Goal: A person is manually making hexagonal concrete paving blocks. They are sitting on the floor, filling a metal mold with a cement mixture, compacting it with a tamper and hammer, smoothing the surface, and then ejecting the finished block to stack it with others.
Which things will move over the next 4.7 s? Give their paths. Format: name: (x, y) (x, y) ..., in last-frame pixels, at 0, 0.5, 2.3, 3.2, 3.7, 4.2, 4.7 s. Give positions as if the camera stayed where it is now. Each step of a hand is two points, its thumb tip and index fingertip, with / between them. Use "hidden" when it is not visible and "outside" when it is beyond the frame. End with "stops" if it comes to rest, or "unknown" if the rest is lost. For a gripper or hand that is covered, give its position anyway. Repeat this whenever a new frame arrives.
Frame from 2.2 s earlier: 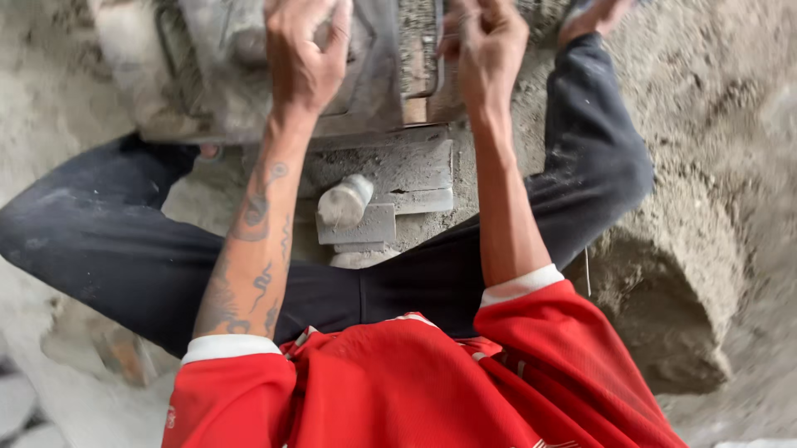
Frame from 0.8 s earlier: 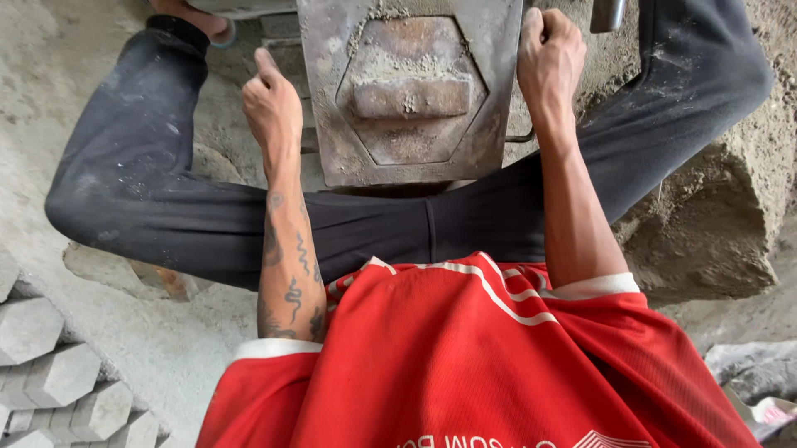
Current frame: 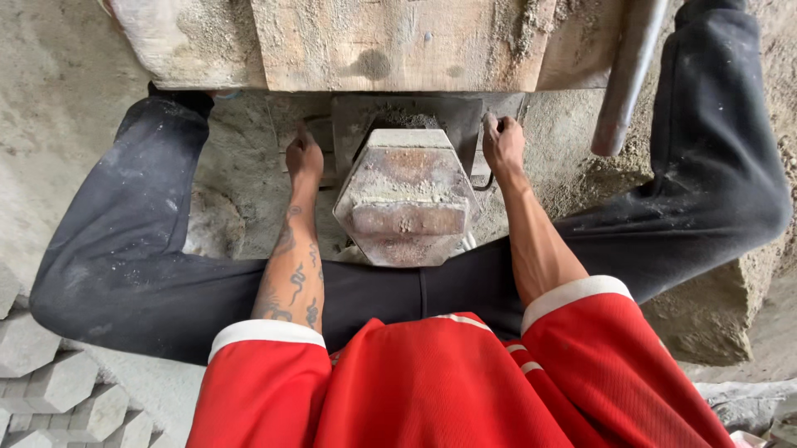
metal mold with two handles: (406, 131) (405, 114) (391, 103) (391, 103) (391, 103) (391, 103) hidden
hexagonal tamper lid: (406, 205) (406, 205) (202, 82) outside outside outside outside
hexagonal concrete block: (408, 139) (408, 139) (408, 139) (408, 139) (408, 139) (410, 186) (136, 329)
left hand: (301, 133)/(320, 158) (327, 141)/(316, 148) (201, 122)/(136, 73) (164, 74)/(146, 80) (307, 186)/(316, 182) (315, 181)/(330, 165) outside

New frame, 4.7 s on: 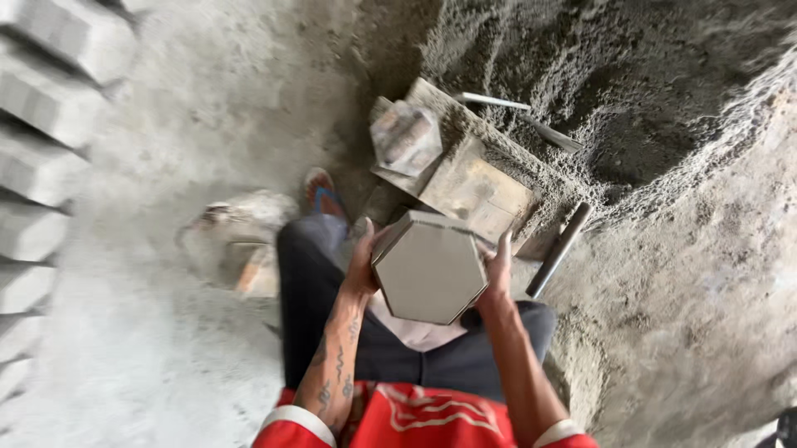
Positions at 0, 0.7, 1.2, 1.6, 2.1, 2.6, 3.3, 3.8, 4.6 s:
hexagonal concrete block: (428, 268) hidden hidden hidden hidden outside outside outside outside

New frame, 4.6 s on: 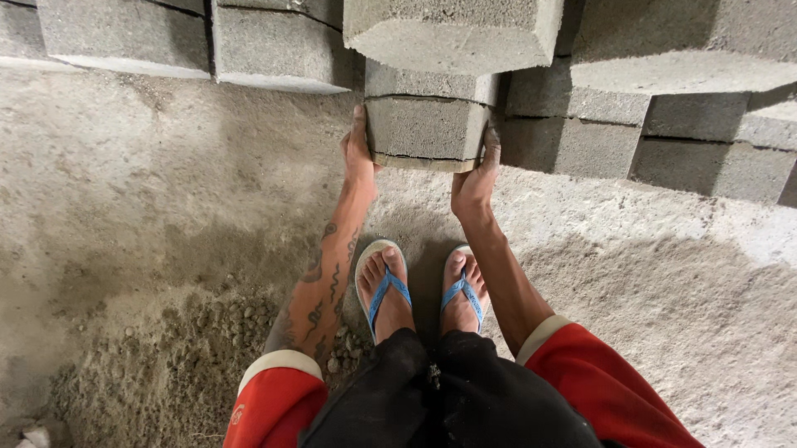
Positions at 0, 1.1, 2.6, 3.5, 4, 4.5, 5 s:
hexagonal concrete block: (426, 128) (429, 131) (416, 113) (416, 113) hidden hidden hidden
black hexagonal base plate: (423, 163) (427, 165) (410, 216) hidden hidden hidden hidden
left hand: (367, 109)/(380, 140) (362, 113)/(379, 142) (387, 228)/(356, 211) unknown
right hand: (492, 137)/(482, 123) (495, 144)/(489, 128) (471, 203)/(452, 192) unknown

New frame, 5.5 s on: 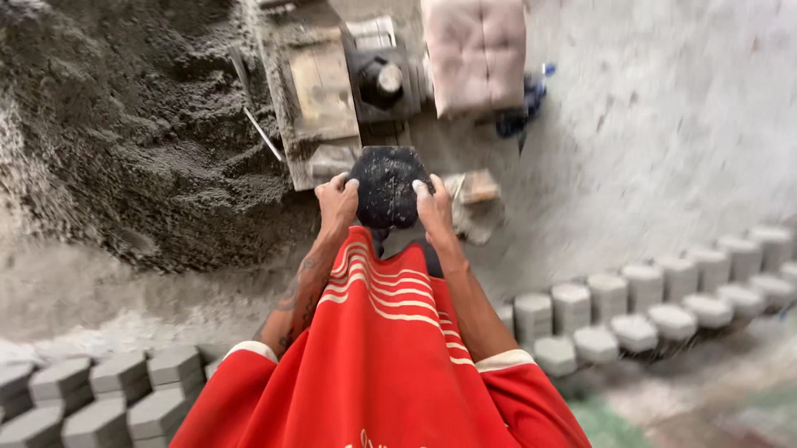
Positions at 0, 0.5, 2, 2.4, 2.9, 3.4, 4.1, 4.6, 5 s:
metal mold with two handles: (381, 83) (381, 83) (381, 83) (381, 83) (433, 57) (426, 64) (403, 30) (360, 28) (366, 33)
black hexagonal base plate: (387, 187) (386, 84) (360, 42) stops
left hand: (354, 183)/(348, 176) (360, 104)/(354, 109) (414, 59)/(403, 66) (428, 75)/(432, 81) (411, 104)/(411, 114) (407, 115)/(411, 119) (375, 95)/(387, 95) (334, 87)/(352, 93) (367, 26)/(343, 48)
right hand: (419, 181)/(435, 176) (391, 38)/(395, 27) (414, 9)/(402, 7) (432, 26)/(426, 18) (420, 16)/(419, 12) (438, 19)/(424, 8) outside outside outside

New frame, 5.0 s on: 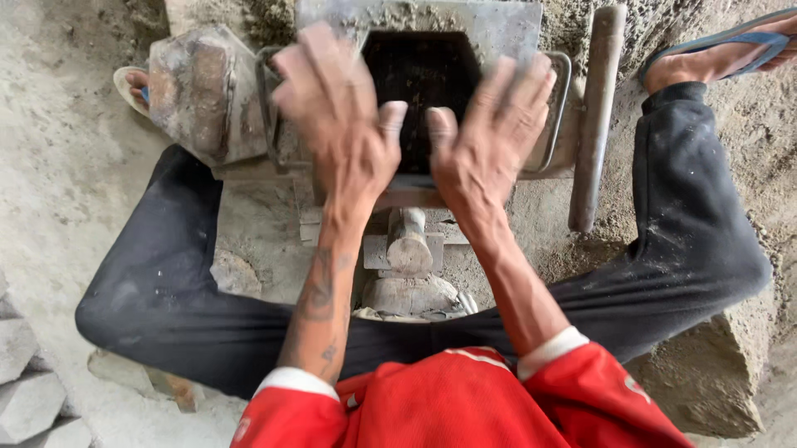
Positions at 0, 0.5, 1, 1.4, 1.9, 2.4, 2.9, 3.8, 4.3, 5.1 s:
light gray flat scraper: hidden hidden hidden hidden hidden (305, 1) (305, 1) outside outside outside
left hand: (369, 96)/(312, 32) (311, 138)/(274, 77) (261, 188)/(254, 115) (283, 173)/(248, 118) (372, 120)/(359, 57) (349, 160)/(337, 118) (360, 164)/(352, 171) outside unknown
right hand: (475, 106)/(499, 74) (434, 143)/(421, 86) (363, 181)/(413, 104) (454, 102)/(481, 95) (504, 140)/(527, 83) (459, 157)/(443, 118) (463, 142)/(456, 128) outside unknown

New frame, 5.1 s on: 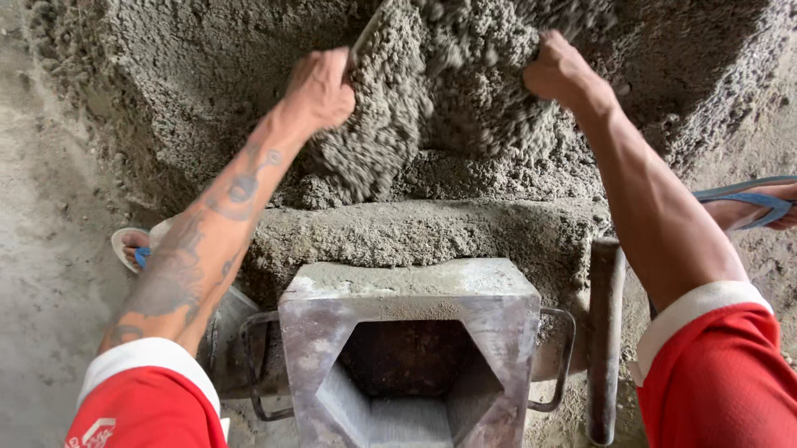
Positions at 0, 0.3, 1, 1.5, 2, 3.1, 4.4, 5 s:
light gray flat scraper: (361, 44) (366, 76) (293, 124) (287, 393) (344, 435) (339, 447) outside (353, 429)
dark gray flat scraper: (538, 56) (515, 114) hidden hidden (464, 378) outside (365, 245) (470, 355)
scoop of cement mixture: (442, 81) (440, 114) (425, 149) (428, 354) (420, 375) stops
left hand: (336, 89)/(345, 90) (364, 132)/(362, 114) (315, 168)/(297, 110) (332, 370)/(309, 381) (361, 406)/(346, 396) (344, 447)/(342, 419) outside (356, 429)/(346, 409)
right hand: (547, 85)/(536, 72) (499, 147)/(502, 145) (535, 191)/(540, 162) (499, 415)/(554, 386) (516, 447)/(491, 421) outside (435, 267)/(423, 272) (527, 432)/(512, 413)

